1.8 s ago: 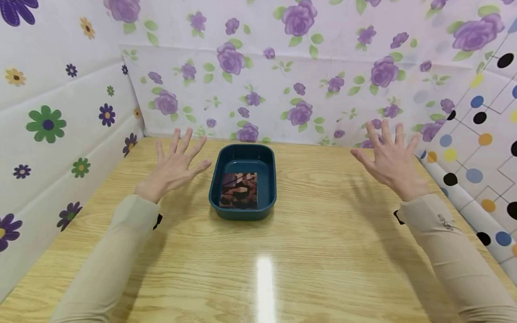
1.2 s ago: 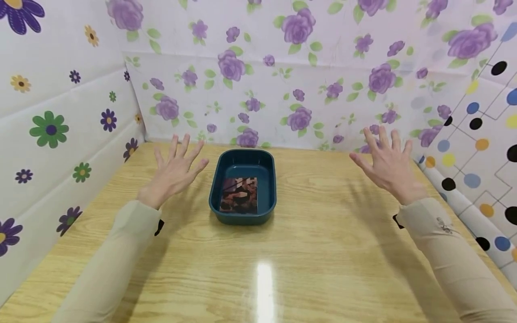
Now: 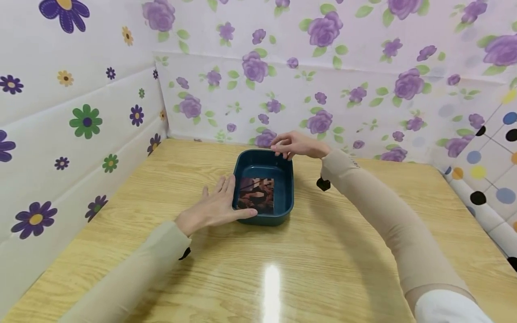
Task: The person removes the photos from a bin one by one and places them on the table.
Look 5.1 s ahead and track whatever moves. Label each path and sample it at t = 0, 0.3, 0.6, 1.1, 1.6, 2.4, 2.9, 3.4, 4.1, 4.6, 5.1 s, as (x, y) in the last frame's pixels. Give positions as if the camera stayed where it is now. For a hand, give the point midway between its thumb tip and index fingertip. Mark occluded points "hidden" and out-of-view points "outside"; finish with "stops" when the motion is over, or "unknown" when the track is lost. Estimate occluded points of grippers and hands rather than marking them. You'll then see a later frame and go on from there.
dark reddish-brown photo: (257, 196) (257, 196) (257, 196) (256, 196) (256, 196) (257, 187) (272, 166) (324, 179) (333, 198) stops
right hand: (268, 147) (256, 157) (250, 166) (248, 178) (251, 182) (251, 168) (269, 148) (314, 160) (320, 180) (292, 144) (256, 171)

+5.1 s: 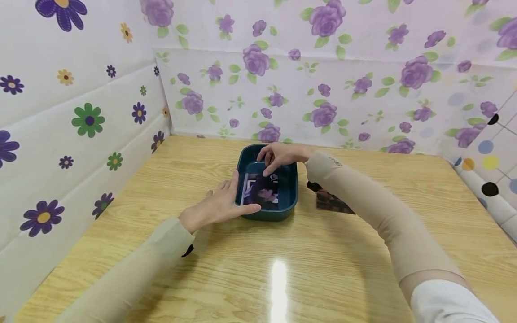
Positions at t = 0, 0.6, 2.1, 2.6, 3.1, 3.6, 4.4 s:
dark purple portrait photo: (260, 191) (259, 191) (292, 157) (363, 178) (380, 194) (378, 196) (381, 200)
right hand: (258, 166) (260, 180) (293, 144) (357, 164) (372, 181) (366, 180) (277, 150)

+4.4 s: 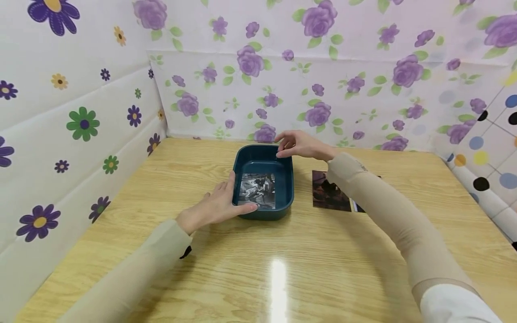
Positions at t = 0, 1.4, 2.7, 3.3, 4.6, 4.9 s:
black-and-white group scene photo: (258, 191) (257, 191) (285, 157) (384, 173) (412, 198) (413, 199)
right hand: (273, 150) (258, 179) (286, 143) (377, 156) (401, 181) (381, 167)

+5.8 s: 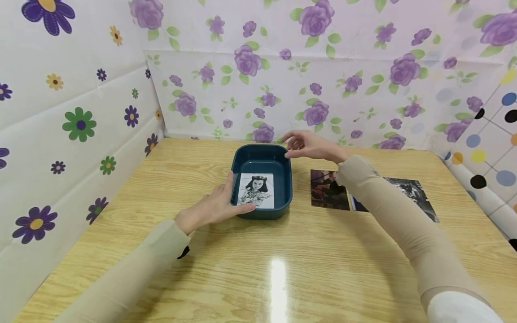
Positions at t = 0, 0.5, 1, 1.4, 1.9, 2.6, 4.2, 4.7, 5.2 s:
white portrait photo of long-haired woman: (256, 191) (256, 191) (255, 191) (256, 192) (257, 188) (257, 181) (451, 191) hidden hidden
right hand: (280, 150) (256, 175) (260, 180) (259, 181) (260, 177) (259, 163) (444, 170) unknown

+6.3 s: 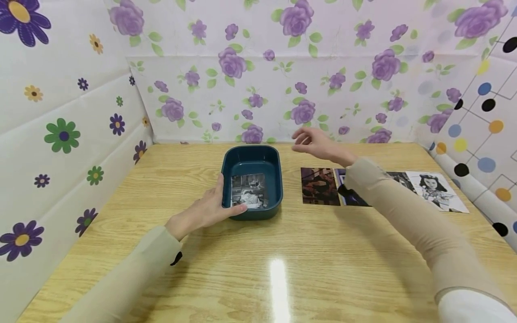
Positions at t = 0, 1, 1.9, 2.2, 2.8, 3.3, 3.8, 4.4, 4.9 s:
black-and-white photo of figure in white dress: (249, 192) (248, 191) (247, 186) (245, 181) (275, 166) (321, 223) (323, 232) stops
right hand: (289, 144) (250, 181) (248, 175) (246, 167) (282, 154) (320, 198) (322, 212) (280, 165) (247, 169)

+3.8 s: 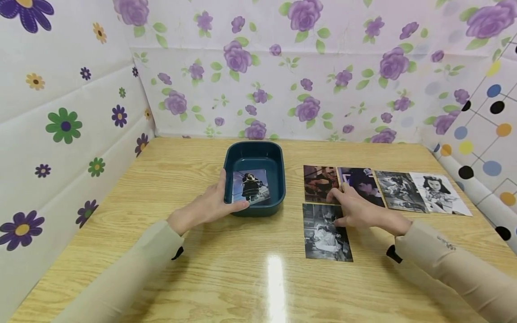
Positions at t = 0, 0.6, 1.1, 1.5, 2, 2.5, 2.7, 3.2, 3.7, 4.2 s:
blue-purple photo of woman in dark dress: (250, 188) (250, 188) (250, 188) (249, 187) (249, 187) (249, 186) (247, 182) (249, 175) (273, 161) (311, 176)
right hand: (325, 212) (284, 163) (250, 166) (249, 176) (245, 176) (247, 176) (245, 173) (248, 161) (274, 147) (309, 160)

